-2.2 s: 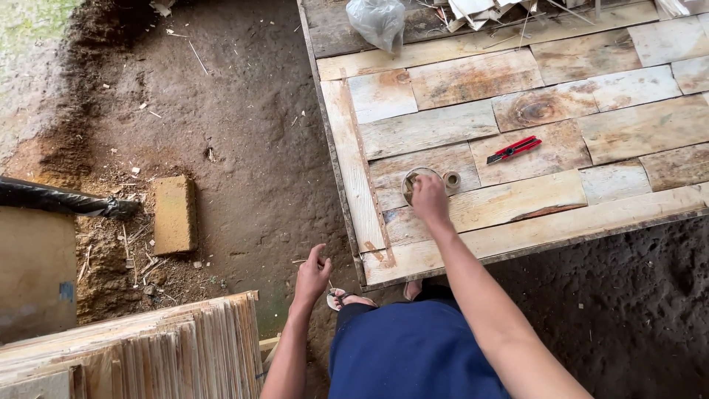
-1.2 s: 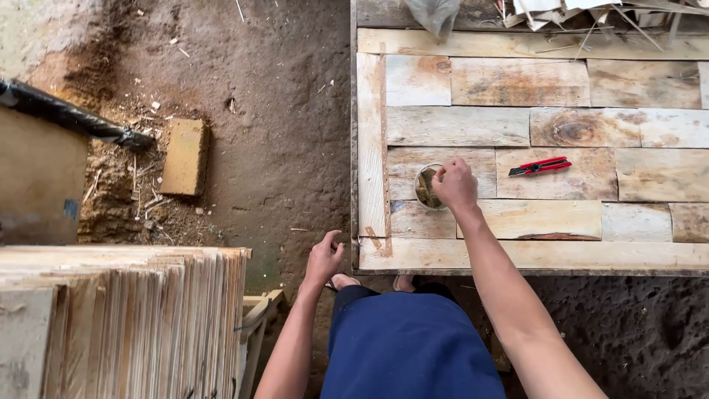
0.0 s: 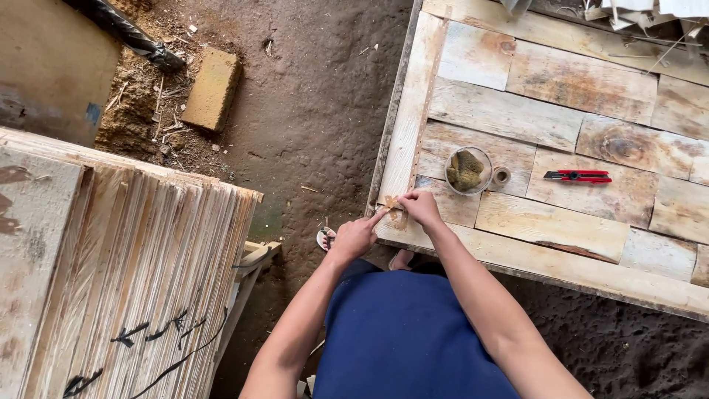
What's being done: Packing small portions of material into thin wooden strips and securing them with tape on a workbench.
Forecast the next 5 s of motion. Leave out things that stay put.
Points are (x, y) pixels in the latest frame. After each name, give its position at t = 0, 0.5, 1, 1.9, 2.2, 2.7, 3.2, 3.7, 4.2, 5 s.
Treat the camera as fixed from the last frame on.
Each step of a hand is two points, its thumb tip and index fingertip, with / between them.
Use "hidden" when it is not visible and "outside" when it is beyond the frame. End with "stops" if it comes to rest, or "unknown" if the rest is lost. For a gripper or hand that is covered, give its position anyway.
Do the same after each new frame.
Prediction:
short brown paper tape strip: hidden hidden hidden hidden hidden hidden hidden hidden (382, 222) (442, 200)
left hand: (372, 234)/(387, 213) (372, 236)/(386, 217) (374, 236)/(387, 217) (374, 236)/(389, 213) (376, 236)/(388, 212) (377, 235)/(388, 213) (377, 233)/(390, 212) (378, 234)/(387, 213) (376, 202)/(382, 192) (437, 188)/(442, 175)
right hand: (396, 200)/(397, 198) (399, 202)/(399, 199) (408, 198)/(407, 193) (403, 222)/(389, 207) (404, 225)/(389, 208) (407, 223)/(391, 207) (408, 222)/(394, 204) (408, 220)/(395, 205) (416, 203)/(416, 204) (450, 197)/(451, 194)

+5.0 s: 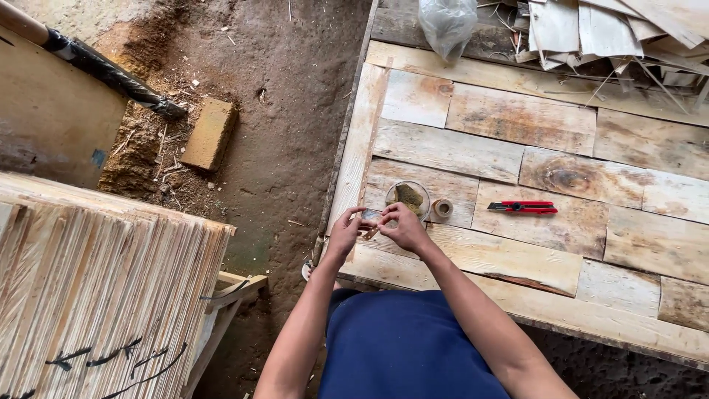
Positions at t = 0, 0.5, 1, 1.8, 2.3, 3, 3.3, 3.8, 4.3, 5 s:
short brown paper tape strip: (370, 231) (392, 220) (401, 214) (410, 194) (410, 195) (410, 195) (410, 197) (417, 196) (436, 178) (406, 119)
left hand: (362, 219)/(368, 207) (385, 208)/(391, 200) (388, 197)/(389, 194) (406, 212)/(407, 194) (413, 219)/(412, 195) (412, 212)/(410, 195) (409, 213)/(409, 196) (410, 213)/(409, 196) (413, 214)/(411, 194) (345, 176)/(350, 163)
right hand: (379, 228)/(380, 225) (399, 219)/(401, 218) (409, 212)/(411, 210) (417, 198)/(417, 194) (415, 196)/(415, 197) (413, 200)/(410, 201) (416, 200)/(414, 200) (426, 199)/(424, 198) (446, 172)/(445, 170) (417, 117)/(415, 121)

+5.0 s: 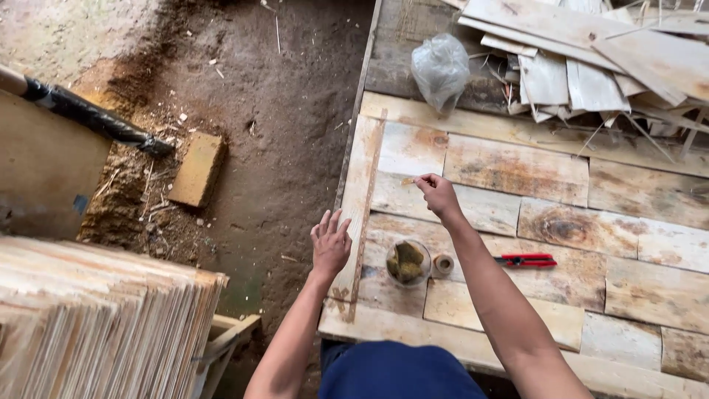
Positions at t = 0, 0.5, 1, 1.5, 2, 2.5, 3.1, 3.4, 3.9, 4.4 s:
short brown paper tape strip: (408, 181) (399, 125) (375, 84) (371, 93) (366, 87) (369, 93) stops
left hand: (345, 236)/(349, 222) (358, 157)/(366, 136) (359, 141)/(366, 127) (362, 138)/(364, 124) (360, 137)/(361, 120) (361, 135)/(362, 119) (360, 136)/(363, 112) stops
right hand: (419, 181)/(416, 183) (410, 133)/(408, 134) (382, 94)/(382, 96) (384, 94)/(385, 97) (378, 93)/(379, 97) (382, 101)/(384, 105) stops

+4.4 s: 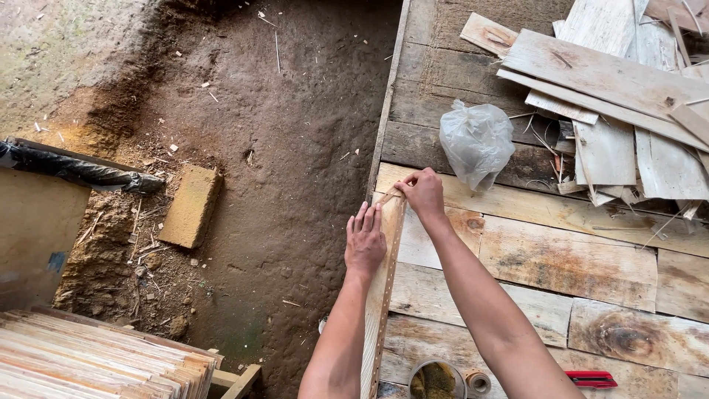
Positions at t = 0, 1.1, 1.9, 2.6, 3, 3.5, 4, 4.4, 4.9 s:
left hand: (377, 233)/(380, 206) (378, 234)/(383, 204) (381, 232)/(387, 202) (393, 232)/(391, 201) (388, 229)/(390, 200) (388, 231)/(391, 200) (402, 254)/(410, 225) (422, 339)/(424, 328) (419, 387)/(412, 388)
right hand: (397, 184)/(405, 183) (402, 209)/(389, 191) (404, 215)/(388, 199) (401, 212)/(394, 191) (406, 206)/(396, 189) (405, 216)/(396, 193) (437, 272)/(436, 271) (461, 339)/(458, 334) (507, 381)/(508, 370)

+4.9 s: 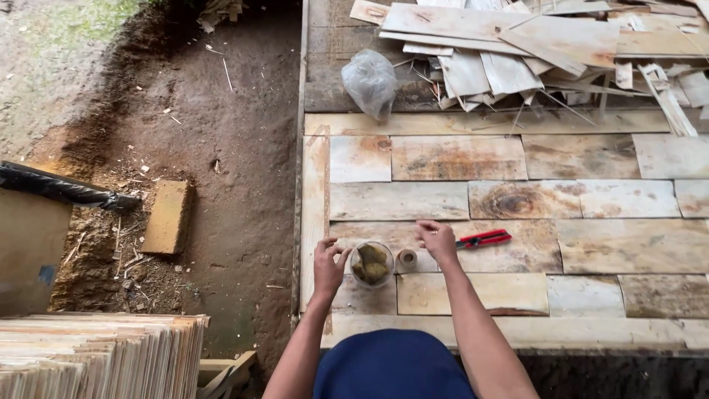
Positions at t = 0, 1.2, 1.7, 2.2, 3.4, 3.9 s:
small roll of brown tape: (407, 259) (399, 252) (383, 260) (369, 258) (364, 262) (410, 251)
left hand: (351, 249)/(346, 253) (362, 263)/(362, 255) (374, 270)/(379, 257) (371, 271)/(376, 256) (362, 264)/(360, 243) (344, 249)/(336, 231)
right hand: (414, 228)/(416, 223) (404, 256)/(407, 249) (382, 272)/(388, 256) (371, 260)/(367, 247) (364, 265)/(364, 264) (402, 249)/(406, 247)

